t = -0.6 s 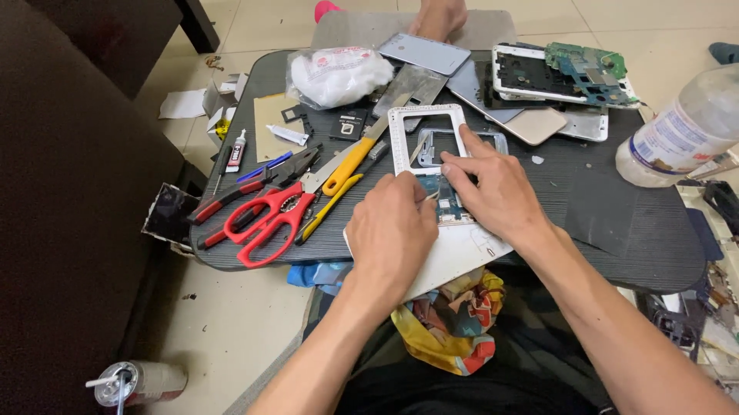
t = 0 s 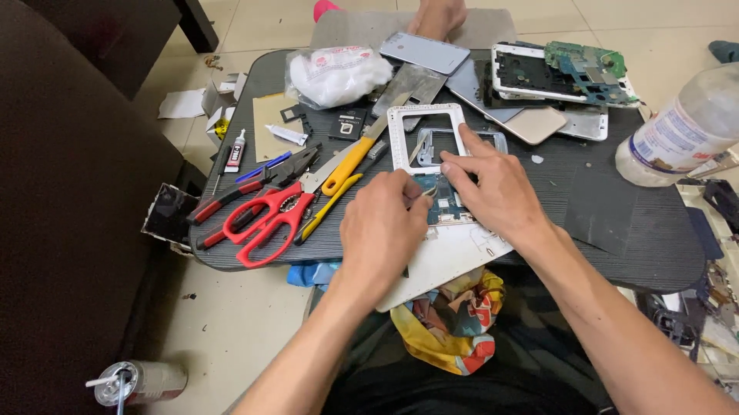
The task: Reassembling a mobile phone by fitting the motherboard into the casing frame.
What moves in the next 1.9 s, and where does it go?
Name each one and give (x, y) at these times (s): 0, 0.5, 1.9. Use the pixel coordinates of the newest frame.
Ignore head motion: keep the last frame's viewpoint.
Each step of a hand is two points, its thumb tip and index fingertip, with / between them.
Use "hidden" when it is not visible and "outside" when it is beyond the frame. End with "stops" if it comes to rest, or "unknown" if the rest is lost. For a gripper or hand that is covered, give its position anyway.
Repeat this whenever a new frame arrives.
left hand: (422, 205)/(413, 198) (415, 191)/(412, 192) (417, 189)/(411, 190)

